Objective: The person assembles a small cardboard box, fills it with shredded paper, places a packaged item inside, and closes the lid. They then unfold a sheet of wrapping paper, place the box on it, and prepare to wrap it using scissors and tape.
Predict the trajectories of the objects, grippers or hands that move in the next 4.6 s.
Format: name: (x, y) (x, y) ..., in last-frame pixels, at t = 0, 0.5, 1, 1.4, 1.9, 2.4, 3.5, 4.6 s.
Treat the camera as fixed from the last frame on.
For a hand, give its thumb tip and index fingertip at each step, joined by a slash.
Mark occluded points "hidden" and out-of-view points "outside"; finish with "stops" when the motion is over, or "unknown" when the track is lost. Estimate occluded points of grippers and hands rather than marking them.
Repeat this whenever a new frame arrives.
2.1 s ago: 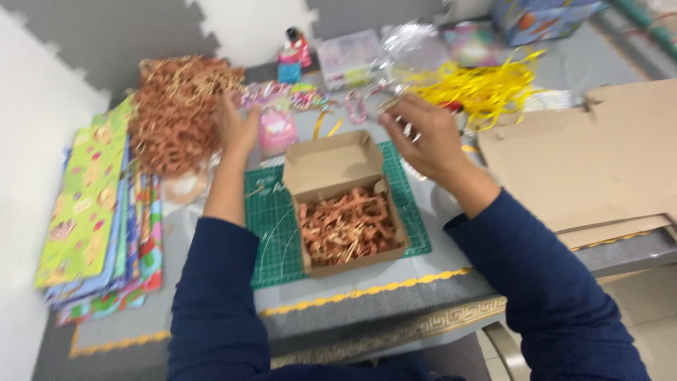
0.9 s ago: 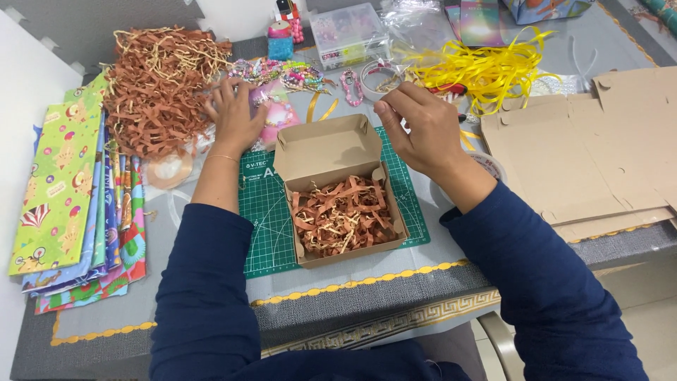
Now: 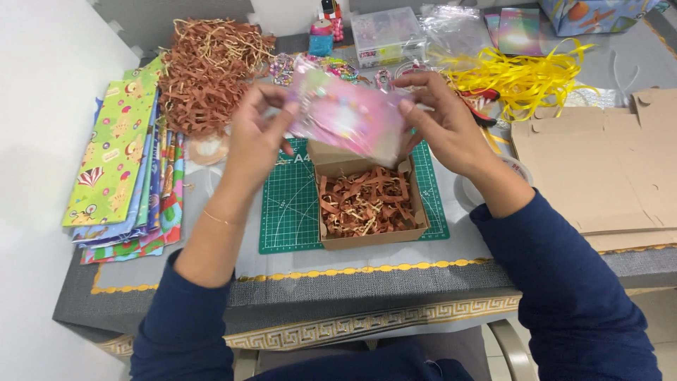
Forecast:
small brown cardboard box: (368, 193) (368, 193) (368, 193) (368, 193) (368, 193) (361, 159) (360, 151) (358, 149)
pink packaged bead bracelet: (347, 114) (386, 191) (379, 211) (369, 212) (374, 206) (361, 187) hidden hidden
left hand: (296, 105)/(289, 101) (337, 184)/(337, 164) (343, 209)/(331, 196) (335, 201)/(323, 207) (318, 151)/(299, 167) (303, 133)/(309, 127) (308, 158)/(314, 125) (317, 181)/(315, 159)
right hand: (400, 107)/(394, 88) (408, 176)/(399, 163) (403, 192)/(407, 181) (405, 224)/(420, 210) (419, 126)/(435, 132) (417, 121)/(418, 93) (430, 162)/(396, 118) (404, 181)/(404, 149)

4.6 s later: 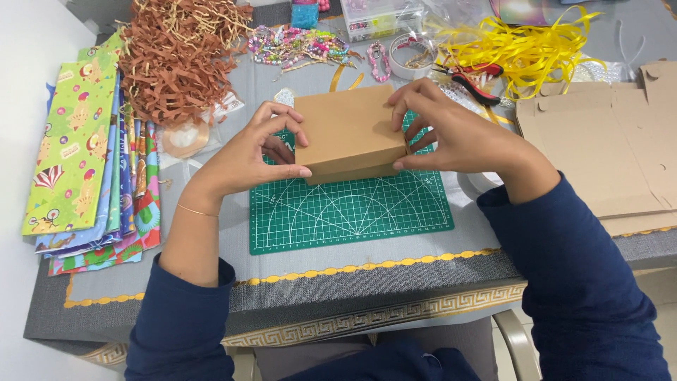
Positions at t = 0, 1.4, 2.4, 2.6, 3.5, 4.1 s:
left hand: (307, 171)/(304, 147) (314, 179)/(313, 140) stops
right hand: (401, 167)/(401, 133) (405, 164)/(385, 115) (396, 166)/(390, 128) (380, 165)/(385, 127) (357, 170)/(352, 154) (354, 168)/(348, 154)

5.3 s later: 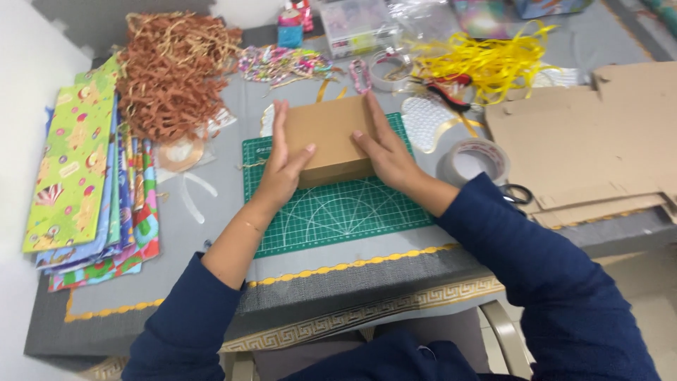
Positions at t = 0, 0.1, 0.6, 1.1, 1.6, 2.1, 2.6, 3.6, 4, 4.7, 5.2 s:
small brown cardboard box: (330, 140) (328, 139) (320, 132) (320, 132) (320, 132) (320, 132) (283, 114) (263, 112) (257, 108) stops
blue cartoon wrapping paper with white back: (102, 222) (102, 222) (102, 222) (102, 222) (102, 222) (102, 222) (86, 203) outside (233, 204) (235, 220) (252, 211)
left hand: (314, 146)/(288, 99) (311, 143)/(286, 100) (189, 79)/(184, 76) (129, 97)/(132, 98) (433, 270)/(423, 259) (314, 255)/(322, 249) (82, 216)/(88, 206) outside (207, 251)/(212, 245) (239, 263)/(240, 267) (243, 298)/(246, 284)
right hand: (359, 129)/(368, 90) (356, 127)/(367, 90) (238, 323)/(237, 297) outside outside (335, 116)/(315, 83) (299, 135)/(294, 101) (275, 139)/(279, 96) (232, 219)/(231, 177) (263, 239)/(241, 205) (280, 268)/(256, 228)

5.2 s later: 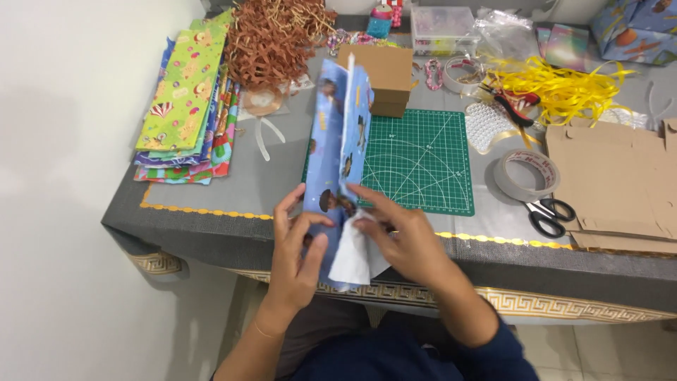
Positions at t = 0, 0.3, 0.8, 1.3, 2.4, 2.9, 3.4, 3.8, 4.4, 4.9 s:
blue cartoon wrapping paper with white back: (341, 169) (343, 182) (342, 199) (353, 209) (367, 231) (378, 227) (378, 228) (385, 227) (368, 201) (358, 187)
left hand: (330, 234)/(328, 226) (335, 244)/(328, 230) (327, 254)/(315, 256) (381, 282)/(378, 291) (402, 200)/(397, 184) (399, 208)/(387, 199) (398, 219)/(381, 209) (379, 219)/(367, 214) (236, 130)/(235, 138) (207, 140)/(222, 141)
right hand: (360, 222)/(351, 181) (353, 238)/(336, 196) (386, 236)/(378, 208) (403, 218)/(408, 190) (410, 216)/(403, 199) (403, 211)/(400, 200) (403, 214)/(405, 209) (420, 202)/(421, 205) (470, 131)/(469, 136) (504, 167)/(515, 157)

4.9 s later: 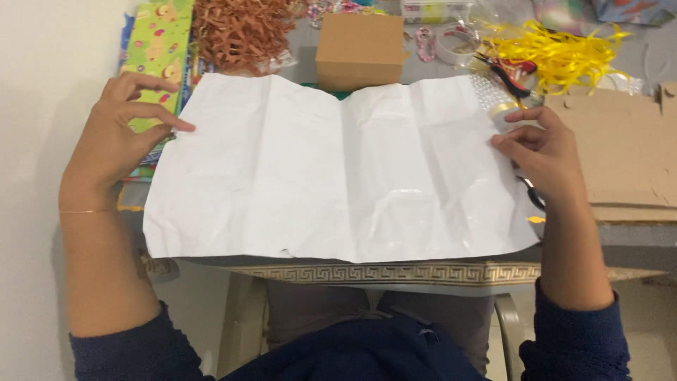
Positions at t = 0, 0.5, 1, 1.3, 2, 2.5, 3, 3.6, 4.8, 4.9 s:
small brown cardboard box: (360, 51) (360, 51) (360, 51) (360, 51) (353, 43) (425, 51) (347, 148) (402, 168) stops
blue cartoon wrapping paper with white back: (344, 169) (337, 171) (340, 167) (333, 165) (328, 173) (329, 167) (301, 177) (316, 157) (348, 186) (349, 187)
black-handled scissors: (533, 193) (533, 193) (533, 193) (533, 193) (533, 193) (533, 193) (533, 193) (552, 174) (493, 273) (485, 270)
left hand: (173, 126)/(190, 126) (195, 146)/(211, 153) (322, 220)/(328, 183) (380, 271)/(386, 212) (336, 242)/(378, 239) (233, 181)/(291, 180) (248, 224)/(265, 191) (385, 327)/(391, 323) (422, 299)/(431, 332) (423, 299)/(432, 332)
right hand: (495, 137)/(505, 126) (480, 164)/(490, 153) (476, 171)/(471, 163) (464, 161)/(469, 150) (375, 74)/(371, 11) (454, 80)/(448, 15) (395, 180)/(360, 128) (573, 185)/(568, 175) (495, 283)/(485, 274) (489, 277)/(482, 272)

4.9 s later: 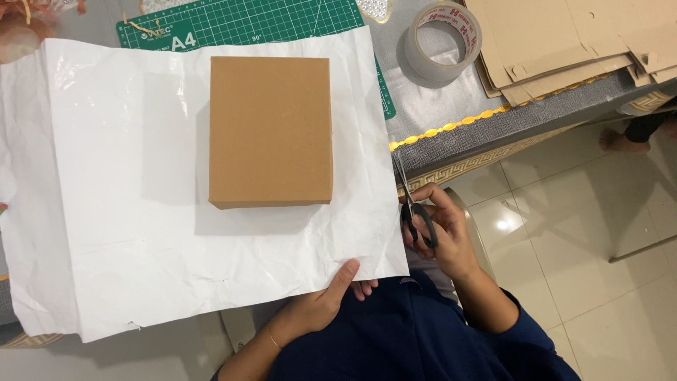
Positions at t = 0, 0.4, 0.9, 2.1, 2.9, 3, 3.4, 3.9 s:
blue cartoon wrapping paper with white back: (198, 187) (200, 187) (201, 187) (171, 187) stops
black-handled scissors: (410, 205) (407, 205) (406, 202) (416, 189) (344, 248) (360, 250) (331, 259) (326, 255)
left hand: (354, 262)/(375, 287) (358, 266)/(377, 291) (361, 268)/(379, 292) (364, 342)/(376, 325) (279, 253)/(281, 258) (257, 248)/(263, 252) (281, 255)/(276, 222) (272, 248)/(266, 208)
right hand: (415, 214)/(409, 207) (405, 212)/(407, 205) (401, 210)/(404, 202) (410, 205)/(420, 181) (356, 262)/(348, 235) (366, 277)/(354, 241) (349, 272)/(336, 244) (343, 261)/(333, 232)

